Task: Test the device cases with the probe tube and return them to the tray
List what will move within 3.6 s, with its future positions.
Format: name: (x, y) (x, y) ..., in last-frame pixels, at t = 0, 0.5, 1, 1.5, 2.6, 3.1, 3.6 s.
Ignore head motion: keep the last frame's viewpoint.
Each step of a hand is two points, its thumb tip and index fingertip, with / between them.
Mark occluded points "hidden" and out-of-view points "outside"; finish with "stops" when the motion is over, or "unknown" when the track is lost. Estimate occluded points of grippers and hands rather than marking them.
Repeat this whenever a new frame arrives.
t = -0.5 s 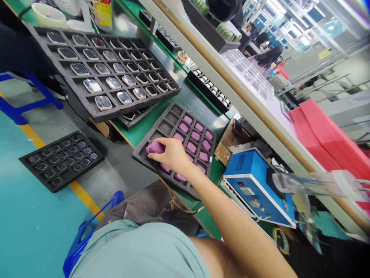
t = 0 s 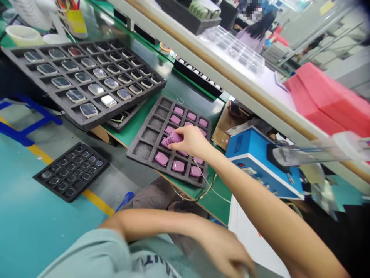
purple device case: (168, 142) (162, 150) (149, 150) (143, 147) stops
purple device case: (175, 137) (179, 138) (172, 138) (155, 130) (154, 133) (150, 134) (157, 132)
purple device case: hidden hidden hidden hidden (171, 115) (155, 119) (165, 117)
left hand: outside/(248, 274) (164, 143)/(162, 139) (148, 151)/(153, 150) (152, 130)/(154, 125) (152, 130)/(157, 130) (148, 135)/(152, 130) (170, 119)/(174, 113)
right hand: (171, 146)/(181, 144) (168, 144)/(174, 145) (161, 143)/(167, 141) (148, 141)/(147, 126) (166, 113)/(164, 116) (160, 123)/(150, 119) (189, 144)/(180, 133)

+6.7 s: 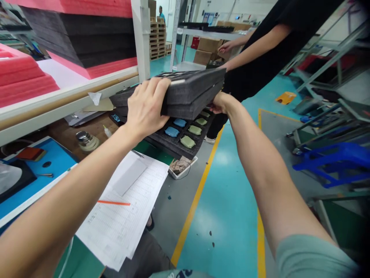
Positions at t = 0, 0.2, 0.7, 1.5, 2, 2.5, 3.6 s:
purple device case: hidden (229, 123) (226, 109) (225, 142) (205, 189) (151, 238) hidden
stack of foam trays with white cases: (176, 91) (167, 105) (168, 98) (167, 104) (177, 96) (160, 130) hidden
left hand: (166, 113)/(172, 85) (163, 134)/(175, 115) (163, 116)/(171, 84) (170, 129)/(173, 119) (178, 107)/(181, 87) (150, 198)/(159, 183) unknown
right hand: (209, 96)/(210, 97) (220, 119)/(220, 121) (226, 107)/(228, 106) (225, 138)/(227, 141) (204, 193)/(200, 183) (149, 254)/(149, 223) unknown

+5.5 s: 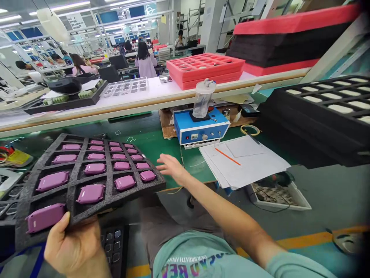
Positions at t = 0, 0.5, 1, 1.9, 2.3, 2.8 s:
purple device case: (45, 218) (143, 150) (258, 71) (325, 54) (332, 49) hidden
purple device case: (53, 181) (152, 125) (290, 47) (351, 46) (362, 40) hidden
purple device case: (65, 158) (163, 108) (331, 21) outside outside hidden
purple device case: (71, 147) (190, 90) outside outside outside hidden
foam tray of purple cases: (92, 174) (148, 145) (343, 66) outside outside outside
stack of foam trays with white cases: (327, 112) (327, 112) (327, 112) (327, 112) (304, 109) outside
right hand: (161, 153)/(156, 158) (192, 131)/(189, 134) outside outside outside outside

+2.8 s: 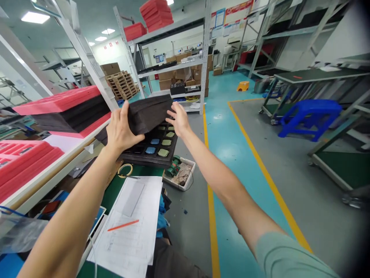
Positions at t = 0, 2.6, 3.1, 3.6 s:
purple device case: hidden (149, 139) (121, 142) (127, 148)
purple device case: hidden (158, 127) (129, 134) (132, 139)
purple device case: hidden (166, 118) (135, 128) hidden
purple device case: hidden (173, 108) (141, 122) hidden
foam tray of purple cases: (149, 104) (196, 122) (152, 133) (148, 142)
stack of foam trays with white cases: (147, 117) (136, 100) (131, 91) (141, 109)
left hand: (141, 135)/(127, 101) (131, 108)/(123, 90) (124, 100)/(117, 79) (134, 122)/(135, 104)
right hand: (175, 100)/(172, 102) (227, 114)/(228, 112) (171, 126)/(173, 124) (165, 120)/(166, 126)

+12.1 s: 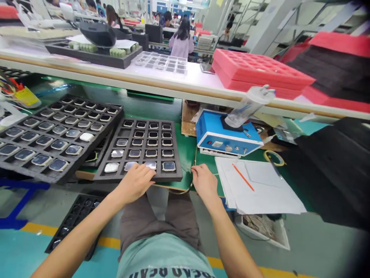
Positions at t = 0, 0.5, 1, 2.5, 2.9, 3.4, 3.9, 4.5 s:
small foam tray of silver cases: (142, 149) (151, 152) (158, 148) stops
clear probe tube: (188, 170) (222, 196) (226, 201) (232, 167) (230, 167) (231, 167) (231, 168) (234, 168)
silver device case: (169, 166) (169, 166) (191, 166) (201, 144) (200, 144) (201, 144) (205, 146) (208, 148)
left hand: (153, 179)/(153, 177) (166, 183)/(166, 183) (185, 171)/(185, 169) (195, 158)/(193, 153) (194, 158)/(193, 153) (194, 159)/(193, 154) (194, 158)/(192, 152) (195, 157)/(188, 151)
right hand: (195, 170)/(192, 169) (237, 204)/(235, 204) (215, 206)/(206, 207) (203, 157)/(200, 155) (203, 157)/(199, 155) (203, 157)/(200, 155) (202, 155)/(198, 154) (203, 153)/(199, 152)

